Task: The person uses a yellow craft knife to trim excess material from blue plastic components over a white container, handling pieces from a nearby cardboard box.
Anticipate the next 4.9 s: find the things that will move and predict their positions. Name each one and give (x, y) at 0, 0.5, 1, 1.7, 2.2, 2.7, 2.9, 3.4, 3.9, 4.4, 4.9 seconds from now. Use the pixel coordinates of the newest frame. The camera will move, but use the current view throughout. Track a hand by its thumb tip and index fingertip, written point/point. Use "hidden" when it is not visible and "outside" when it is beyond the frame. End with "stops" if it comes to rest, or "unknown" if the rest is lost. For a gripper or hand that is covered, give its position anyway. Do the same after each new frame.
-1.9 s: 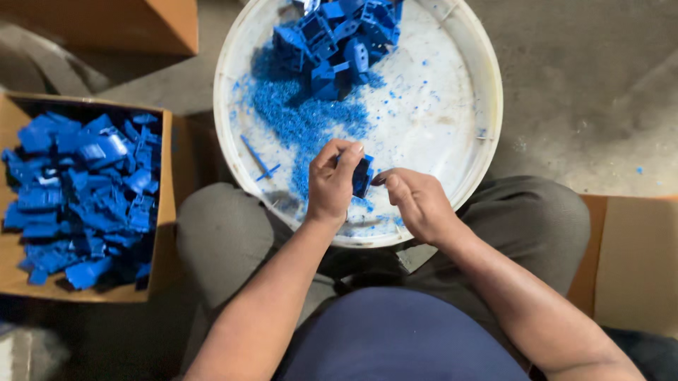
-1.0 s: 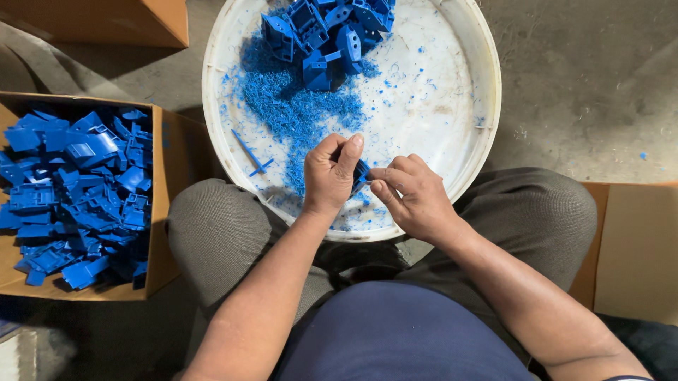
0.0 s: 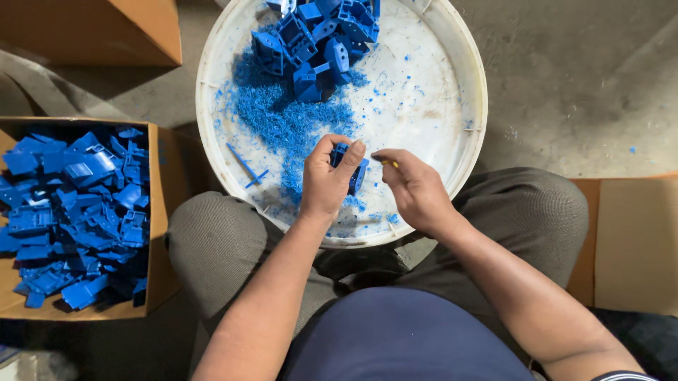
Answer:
yellow craft knife: (394, 164) (383, 172) (378, 175) (376, 184) (380, 185) (380, 185) (382, 186) (400, 188) (403, 193) (386, 184) (384, 189)
left hand: (359, 148)/(354, 154) (365, 148)/(356, 163) (364, 149)/(359, 164) (364, 145)/(356, 163) (364, 143)/(356, 163) (361, 142)/(354, 163) (361, 143)/(352, 164) (359, 141)/(352, 164) (349, 140)/(350, 158) (330, 140)/(340, 157) (329, 137)/(334, 159)
right hand: (384, 169)/(377, 157) (355, 205)/(380, 172) (351, 215)/(379, 177) (354, 206)/(385, 190) (353, 204)/(385, 189) (354, 204)/(384, 189) (355, 205)/(385, 190) (356, 205)/(386, 188) (354, 204)/(388, 198) (362, 186)/(380, 192) (366, 193)/(380, 193)

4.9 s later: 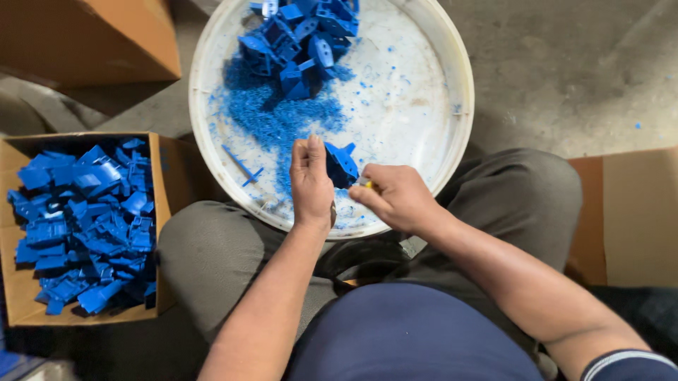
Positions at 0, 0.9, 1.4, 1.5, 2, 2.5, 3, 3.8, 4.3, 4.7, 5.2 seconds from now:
blue plastic housing component: (340, 165) (343, 173) (343, 174) (344, 174) (345, 178) (342, 172) (341, 176) (339, 170) (337, 153) (346, 148) (353, 165)
yellow craft knife: (371, 185) (378, 176) (381, 171) (381, 172) (379, 175) (380, 172) (381, 170) (370, 197) (379, 179) (385, 164) (387, 172)
left hand: (312, 137)/(320, 159) (334, 139)/(337, 154) (340, 139)/(340, 155) (344, 141)/(342, 154) (350, 148)/(348, 161) (336, 141)/(335, 155) (343, 144)/(340, 158) (325, 138)/(328, 150) (321, 126)/(326, 138) (332, 119)/(335, 136) (349, 136)/(343, 150)
right hand: (352, 190)/(368, 189) (361, 176)/(368, 175) (370, 174)/(383, 165) (366, 176)/(381, 165) (361, 183)/(377, 171) (363, 190)/(370, 195) (360, 175)/(375, 166) (357, 211)/(347, 179) (369, 204)/(357, 162) (373, 182)/(369, 144) (359, 196)/(372, 165)

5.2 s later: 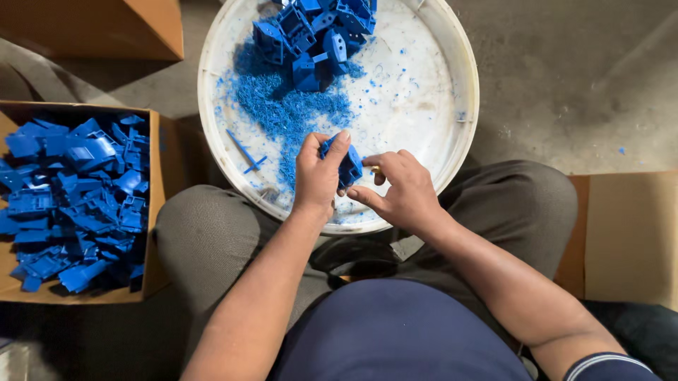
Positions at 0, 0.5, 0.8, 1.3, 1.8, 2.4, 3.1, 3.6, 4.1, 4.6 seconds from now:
yellow craft knife: (378, 171) (374, 172) (375, 170) (375, 172) (375, 173) (375, 173) (375, 176) (378, 187) (377, 176) (394, 182)
right hand: (349, 193)/(364, 164) (348, 194)/(367, 171) (349, 194)/(369, 172) (350, 194)/(369, 172) (350, 194)/(370, 173) (350, 193)/(370, 173) (350, 199)/(370, 176) (354, 200)/(379, 191) (353, 196)/(373, 176) (353, 198)/(380, 187)

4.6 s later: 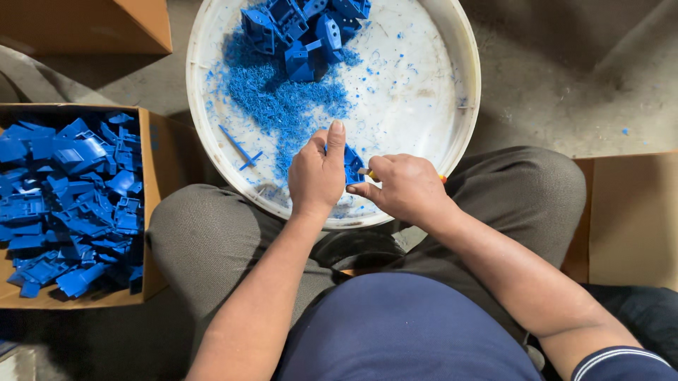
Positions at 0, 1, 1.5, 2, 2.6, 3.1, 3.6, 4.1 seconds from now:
blue plastic housing component: (351, 166) (364, 157) (365, 128) hidden hidden (315, 162) (315, 175) (313, 175)
yellow craft knife: (394, 175) (383, 161) (397, 144) (376, 156) (347, 172) (352, 190) (337, 204) (349, 203)
left hand: (339, 124)/(340, 145) (358, 128)/(355, 141) (385, 123)/(378, 121) (409, 133)/(404, 131) (411, 118)/(411, 114) (304, 146)/(301, 146) (303, 161)/(298, 161) (301, 157)/(299, 161)
right hand: (351, 191)/(380, 179) (366, 170)/(377, 173) (388, 156)/(395, 155) (403, 168)/(403, 158) (412, 164)/(405, 143) (360, 203)/(347, 175) (347, 214)/(331, 194) (351, 215)/(339, 188)

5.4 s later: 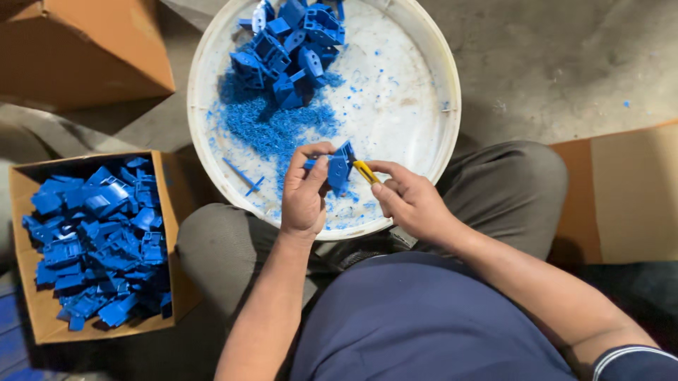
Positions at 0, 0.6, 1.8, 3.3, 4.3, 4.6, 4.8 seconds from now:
blue plastic housing component: (338, 169) (331, 182) (333, 177) (340, 188) (344, 198) stops
yellow craft knife: (370, 176) (359, 205) (369, 194) (376, 181) (369, 204) stops
left hand: (321, 160)/(323, 152) (319, 168)/(316, 169) (321, 162)/(319, 170) (321, 165)/(331, 169) (366, 224)/(357, 187) (366, 222)/(359, 189) (368, 219)/(360, 188)
right hand: (373, 191)/(365, 169) (365, 213)/(353, 195) (367, 205)/(358, 181) (368, 182)/(362, 189) (374, 210)/(372, 199) stops

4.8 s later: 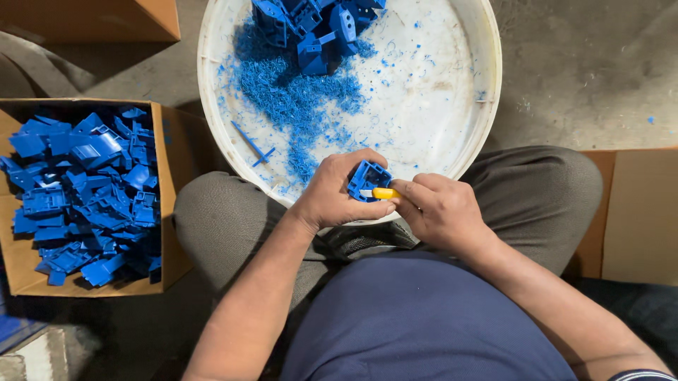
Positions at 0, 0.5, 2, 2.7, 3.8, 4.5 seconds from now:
yellow craft knife: (390, 194) (390, 184) (396, 185) (394, 184) (395, 187) (394, 176)
left hand: (391, 209)/(384, 174) (399, 197)/(381, 168) (398, 199)/(382, 164) (401, 198)/(380, 165) (396, 200)/(381, 169) (396, 187)/(375, 156)
right hand: (396, 200)/(394, 187) (398, 194)/(392, 178) (400, 191)/(397, 179) (400, 193)/(397, 178) (398, 195)/(395, 180) (399, 183)/(393, 174)

